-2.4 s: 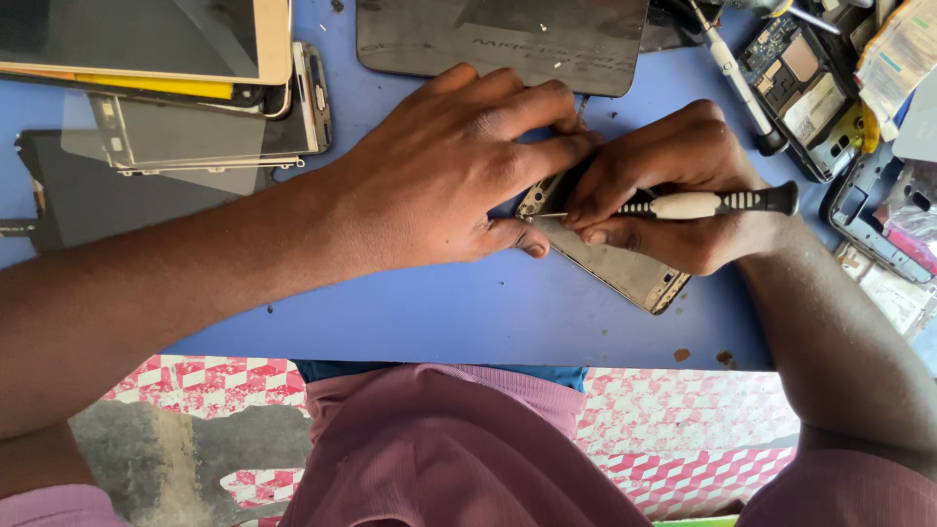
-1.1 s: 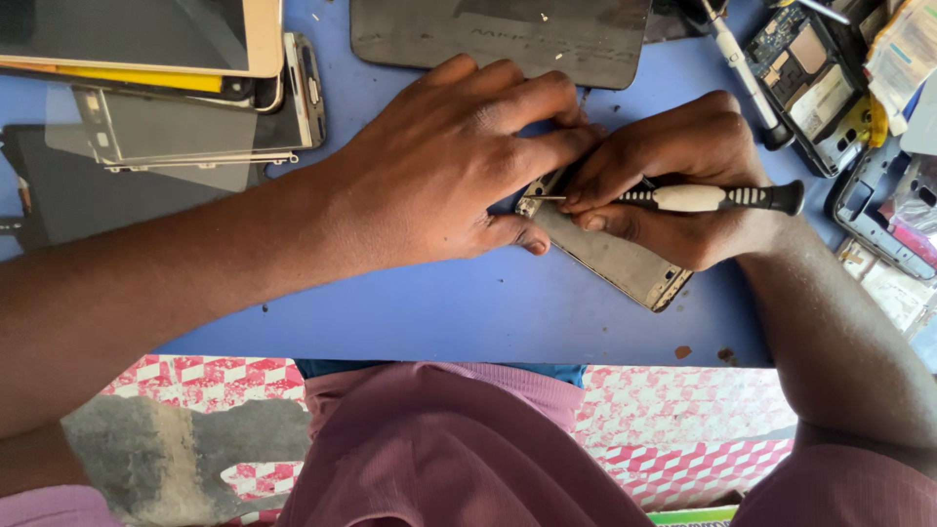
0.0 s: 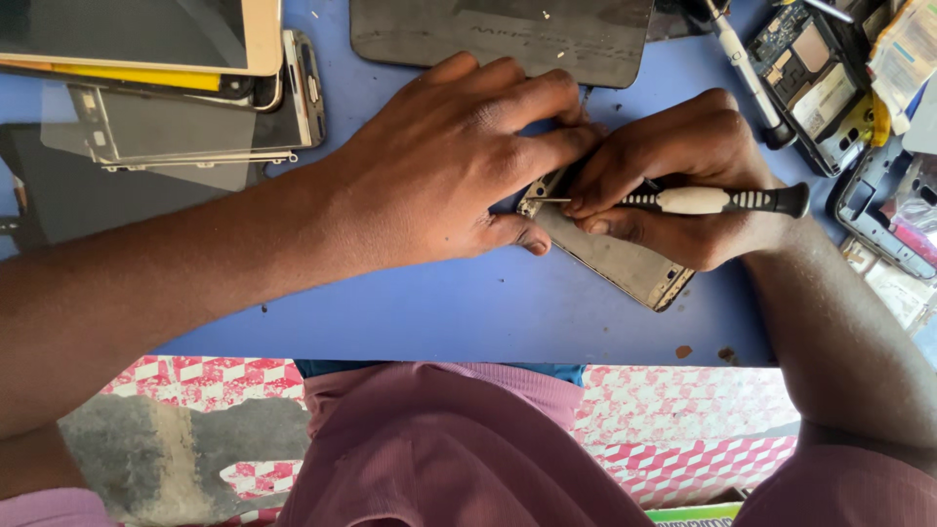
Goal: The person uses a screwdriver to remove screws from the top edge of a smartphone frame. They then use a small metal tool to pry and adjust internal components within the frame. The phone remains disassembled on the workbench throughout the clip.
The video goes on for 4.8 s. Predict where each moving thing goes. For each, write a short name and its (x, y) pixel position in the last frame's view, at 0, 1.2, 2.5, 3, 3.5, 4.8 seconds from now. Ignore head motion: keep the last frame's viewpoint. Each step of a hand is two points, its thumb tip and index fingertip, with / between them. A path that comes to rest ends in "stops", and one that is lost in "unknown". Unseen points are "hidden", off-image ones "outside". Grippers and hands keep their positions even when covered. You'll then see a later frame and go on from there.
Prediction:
black and white precision screwdriver: (679, 201) (672, 207) (674, 200) (668, 205) (670, 200) (658, 199)
left hand: (529, 255)/(580, 149) (528, 254)/(577, 146) (516, 223)/(576, 150) (515, 218)/(577, 147) (513, 220)/(574, 150) (521, 231)/(571, 153)
right hand: (590, 225)/(601, 208) (587, 232)/(595, 215) (584, 222)/(590, 204) (580, 226)/(589, 211) (581, 225)/(591, 207) (575, 215)/(568, 204)

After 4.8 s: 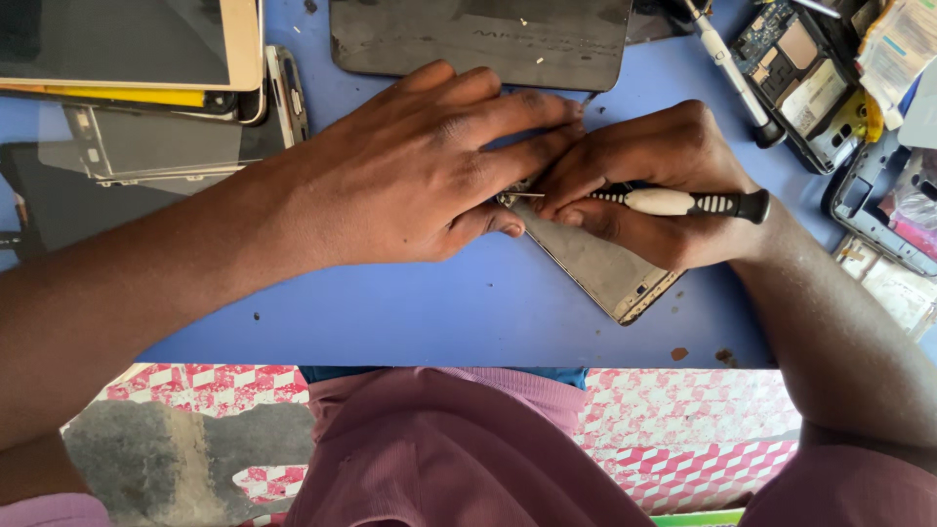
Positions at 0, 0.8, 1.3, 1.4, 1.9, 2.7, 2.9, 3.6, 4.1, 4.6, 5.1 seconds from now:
black and white precision screwdriver: (647, 201) (667, 200) (652, 200) (652, 203) (652, 204) (651, 206) (663, 202) stops

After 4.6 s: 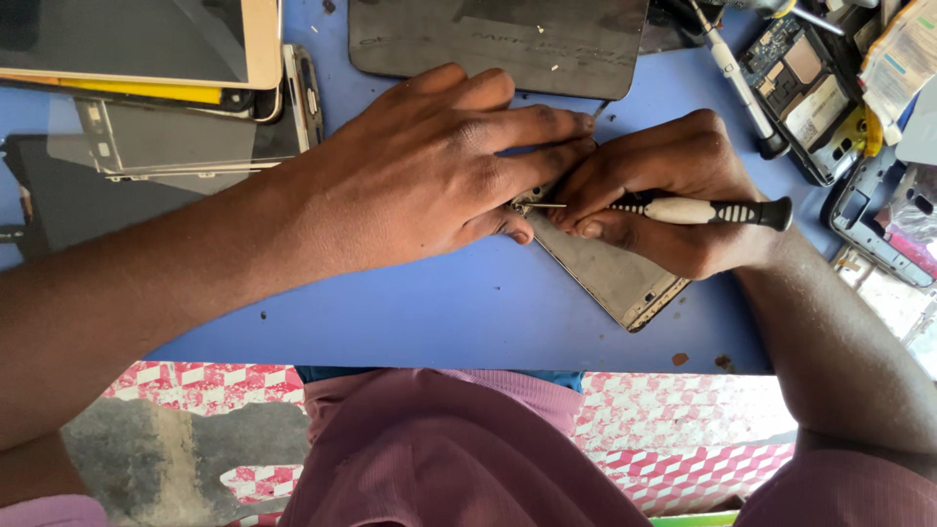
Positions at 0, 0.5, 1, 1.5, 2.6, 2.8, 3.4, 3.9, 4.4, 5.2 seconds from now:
black and white precision screwdriver: (668, 211) (667, 209) (667, 211) (667, 210) (664, 203) (680, 211) (675, 218) (677, 212) (680, 214) (696, 192)
left hand: (519, 242)/(556, 166) (518, 241)/(554, 169) (516, 242)/(554, 168) (516, 241)/(554, 166) (516, 239)/(550, 180) (504, 239)/(555, 164) (515, 250)/(576, 144) (518, 246)/(574, 153) (520, 243)/(570, 156) (520, 245)/(561, 169)
right hand: (577, 231)/(577, 216) (576, 230)/(571, 215) (576, 230)/(573, 215) (577, 227)/(574, 211) (579, 237)/(578, 225) (588, 236)/(582, 212) (596, 226)/(585, 217) (596, 226)/(587, 217) (598, 225)/(588, 219) (605, 212)/(597, 208)

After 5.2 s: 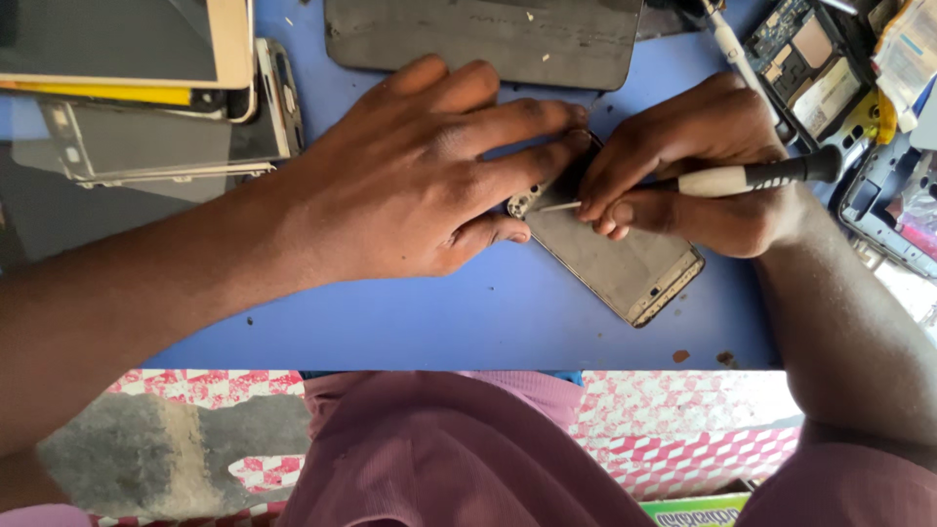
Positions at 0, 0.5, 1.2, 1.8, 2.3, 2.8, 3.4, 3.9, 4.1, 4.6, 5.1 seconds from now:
black and white precision screwdriver: (697, 184) (678, 203) (686, 185) (678, 189) (684, 186) (680, 182) (688, 183) stops
left hand: (514, 241)/(555, 162) (543, 273)/(607, 112) (547, 262)/(639, 94) (552, 268)/(640, 112) stops
right hand: (602, 205)/(594, 202) (599, 227)/(589, 213) (597, 214)/(591, 200) (601, 222)/(598, 210) (602, 216)/(599, 205) (594, 199)/(595, 188) (609, 202)/(603, 197) (598, 202)/(599, 191) (602, 194)/(597, 187) (611, 206)/(606, 202) (607, 199)/(603, 192)

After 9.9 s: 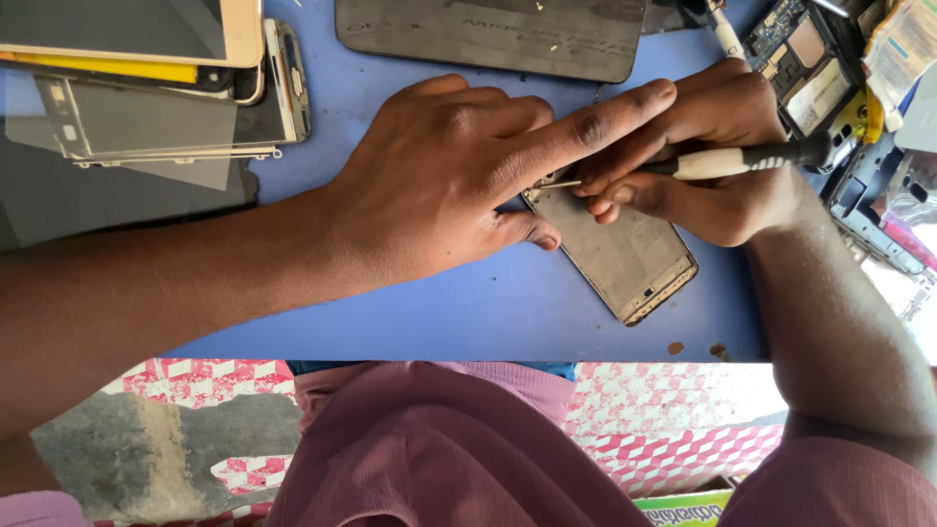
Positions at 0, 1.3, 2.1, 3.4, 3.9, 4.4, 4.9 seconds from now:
left hand: (556, 256)/(654, 86) (562, 257)/(660, 87) (557, 248)/(657, 122) (535, 220)/(565, 139) (540, 227)/(558, 149) (524, 217)/(555, 152) (528, 232)/(549, 161)
right hand: (604, 185)/(601, 175) (599, 198)/(600, 181) (609, 223)/(614, 206) (598, 196)/(593, 193) (609, 179)/(599, 180) (601, 207)/(594, 201) (600, 198)/(594, 190)

